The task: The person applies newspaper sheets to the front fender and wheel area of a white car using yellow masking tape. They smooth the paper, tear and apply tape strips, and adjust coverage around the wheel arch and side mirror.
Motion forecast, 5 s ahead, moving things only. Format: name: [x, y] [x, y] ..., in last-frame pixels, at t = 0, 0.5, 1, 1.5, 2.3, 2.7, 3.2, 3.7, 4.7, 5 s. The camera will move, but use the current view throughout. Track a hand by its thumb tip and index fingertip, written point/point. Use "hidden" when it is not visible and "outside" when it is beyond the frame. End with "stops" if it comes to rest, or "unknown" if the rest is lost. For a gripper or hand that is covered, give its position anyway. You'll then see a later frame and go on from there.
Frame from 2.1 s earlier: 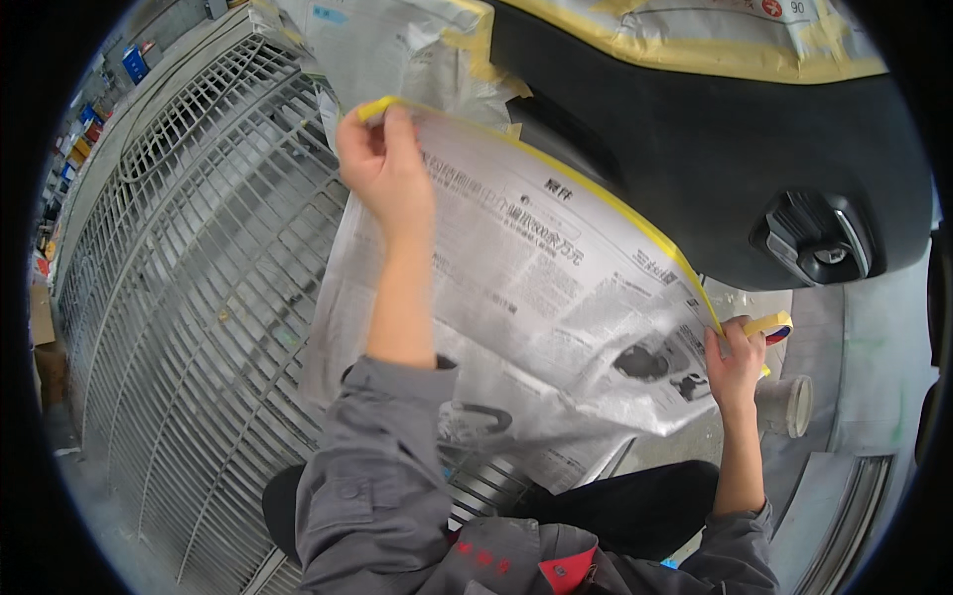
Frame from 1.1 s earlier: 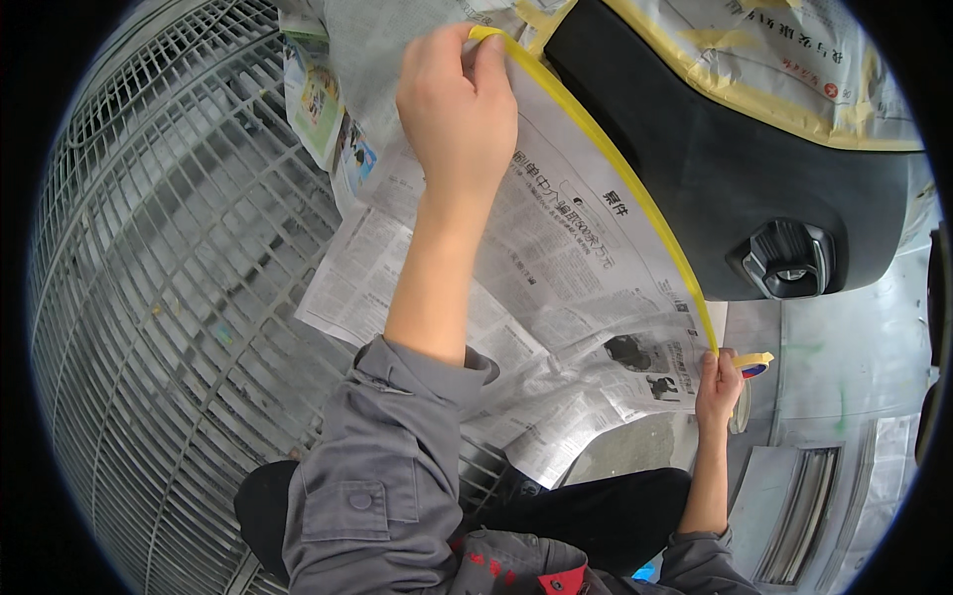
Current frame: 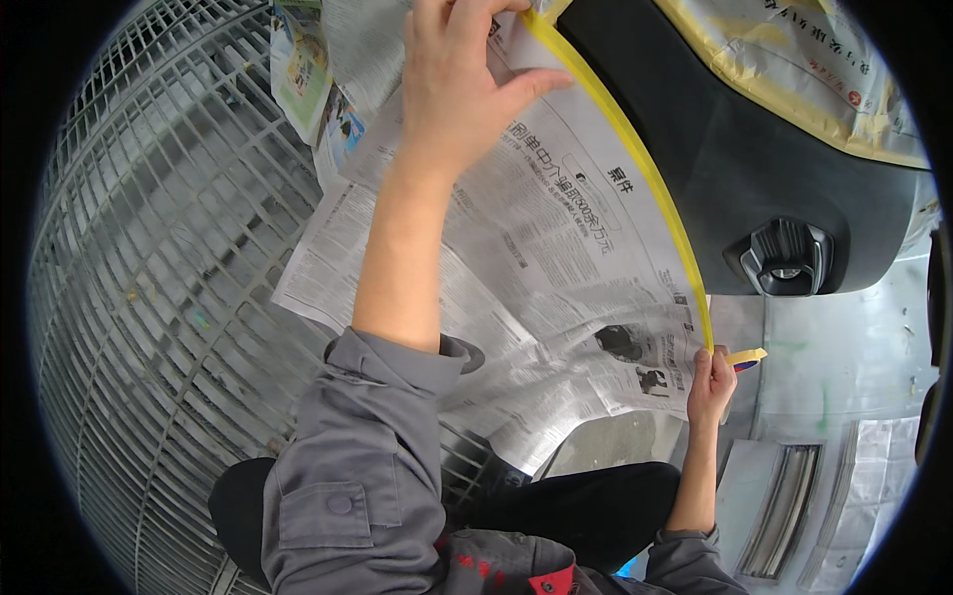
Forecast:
newspaper sheet with yellow taped edge: [506, 260] [503, 253] [507, 232] [527, 228] [528, 211] [541, 221] [539, 221] [540, 221] [544, 222] [547, 225]
roll of yellow masking tape: [746, 360] [754, 365] [754, 378] [746, 357] [759, 375] [750, 356] [752, 357] [755, 364] [756, 352] [756, 352]
left hand: [548, 68]/[519, 2] [546, 51]/outside [541, 58]/outside [534, 30]/outside [528, 20]/outside [526, 15]/outside [501, 2]/outside [511, 2]/outside [522, 10]/outside [519, 9]/outside
right hand: [702, 351]/[702, 365] [705, 362]/[703, 370] [712, 366]/[706, 376] [699, 355]/[694, 366] [719, 368]/[710, 376] [710, 349]/[702, 365] [713, 348]/[705, 365] [717, 353]/[708, 361] [717, 341]/[706, 347] [717, 340]/[707, 347]

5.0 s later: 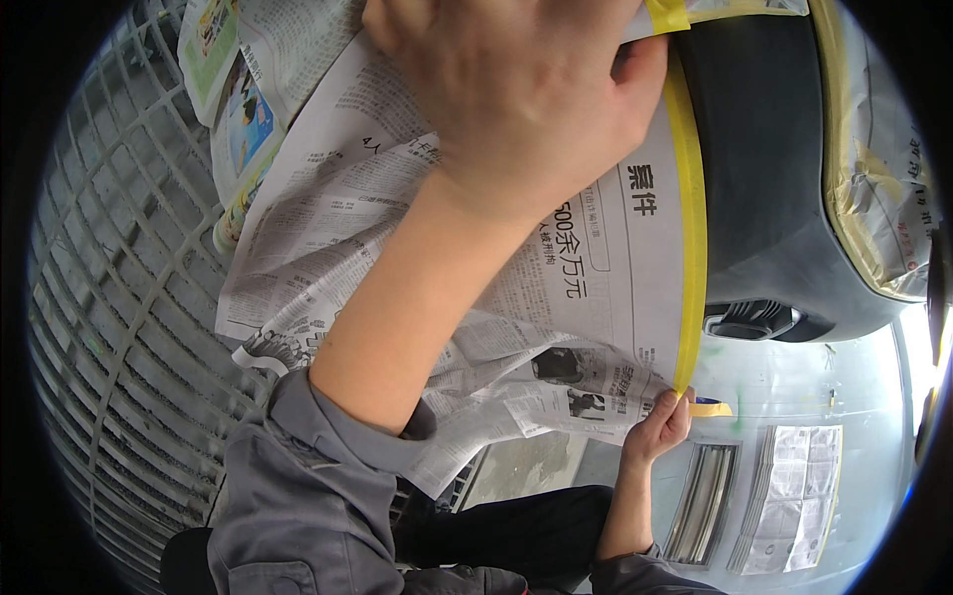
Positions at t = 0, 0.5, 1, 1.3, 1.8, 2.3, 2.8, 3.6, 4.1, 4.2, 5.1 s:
newspaper sheet with yellow taped edge: [514, 280] [501, 297] [411, 216] [413, 215] [419, 211] [425, 196] [418, 195] [407, 190] [406, 184] [401, 185] [394, 184]
roll of yellow masking tape: [709, 408] [708, 404] [705, 407] [704, 407] [701, 402] [679, 375] [670, 374] [669, 384] [670, 398] [677, 395] [686, 427]
left hand: outside [598, 27]/outside [630, 204]/[631, 106] [639, 184]/[639, 87] [647, 179]/[650, 87] [644, 148]/[658, 75] [634, 135]/[655, 80] [637, 159]/[660, 119] [638, 166]/[669, 120] [633, 161]/[665, 120] [621, 192]/[661, 140]
right hand: [670, 392]/[656, 394] [675, 388]/[657, 400] [673, 391]/[656, 392] [671, 391]/[656, 392] [667, 384]/[652, 402] [641, 377]/[638, 395] [639, 387]/[635, 404] [636, 398]/[630, 414] [638, 408]/[628, 426] [647, 403]/[636, 422] [649, 440]/[639, 436]

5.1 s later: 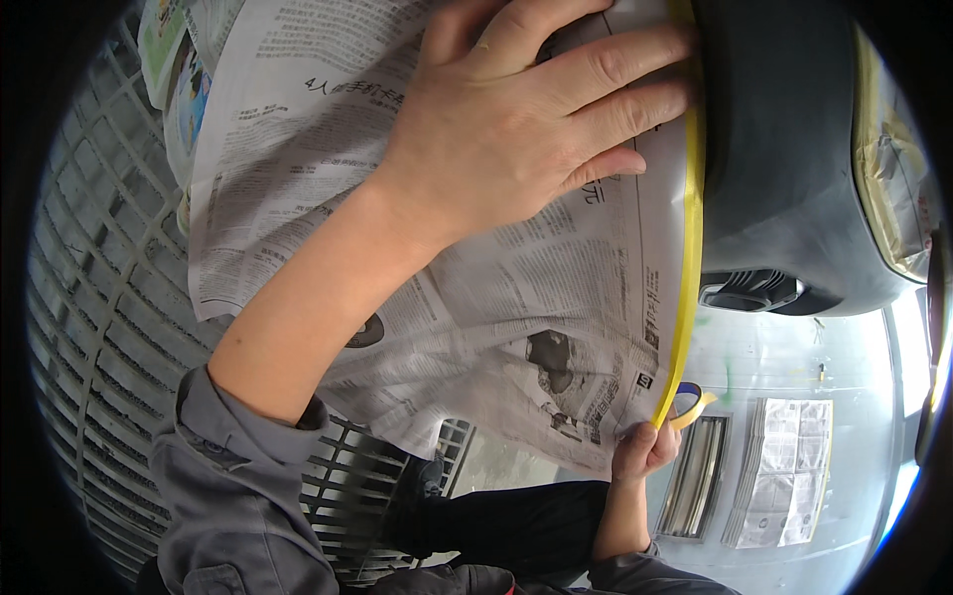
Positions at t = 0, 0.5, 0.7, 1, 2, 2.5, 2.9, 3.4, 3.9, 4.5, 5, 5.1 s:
newspaper sheet with yellow taped edge: [357, 149] [366, 153] [365, 150] [365, 154] [370, 172] [375, 175] [370, 174] [373, 178] [380, 180] [375, 171] stops
roll of yellow masking tape: [683, 406] [675, 406] [663, 421] [644, 404] [660, 315] hidden hidden hidden hidden hidden hidden hidden
left hand: [614, 147]/[662, 86] [618, 152]/[659, 94] [605, 132]/[650, 82] [617, 158]/[659, 112] [632, 134]/[663, 104] [636, 139]/[669, 107] [628, 159]/[663, 117] [627, 140]/[659, 118] [638, 140]/[666, 119] [652, 156]/[681, 138] [657, 153]/[679, 138] [652, 161]/[671, 144]
right hand: [644, 421]/[634, 416] [631, 422]/[625, 421] [610, 441]/[611, 431] [583, 429]/[587, 419] [636, 329]/[603, 313] [598, 281]/[554, 262] [596, 257]/[547, 237] [639, 252]/[572, 227] [598, 276]/[573, 263] [637, 244]/[571, 218] [620, 248]/[555, 222] [637, 241]/[574, 211]

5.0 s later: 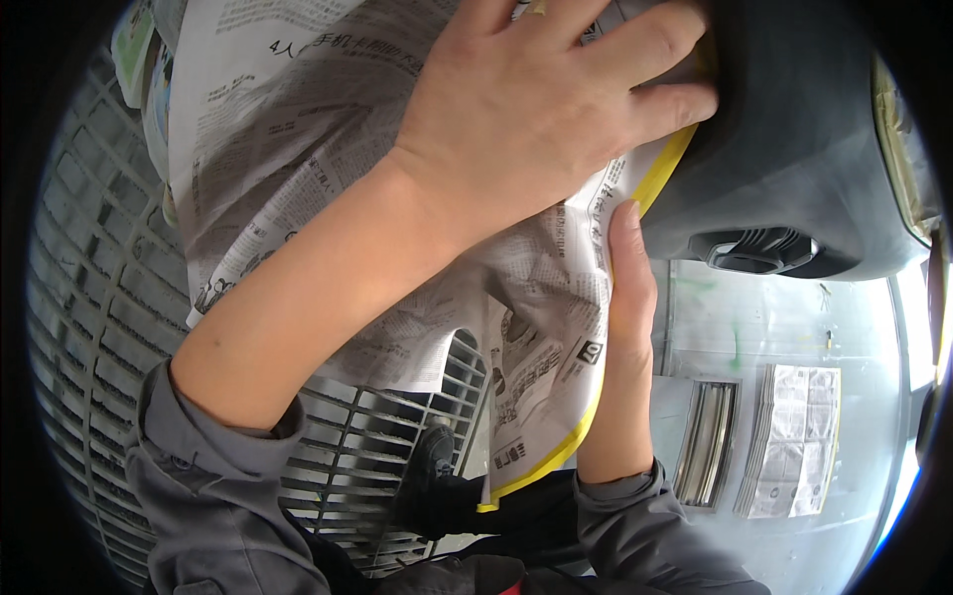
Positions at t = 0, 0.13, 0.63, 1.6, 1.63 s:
left hand: [666, 97]/[689, 80] [660, 106]/[680, 88] [657, 123]/[677, 106] [663, 143]/[672, 118] [664, 144]/[674, 119]
right hand: [629, 204]/[557, 180] [647, 196]/[577, 168] [641, 184]/[559, 151] [610, 203]/[565, 199] [610, 201]/[566, 203]

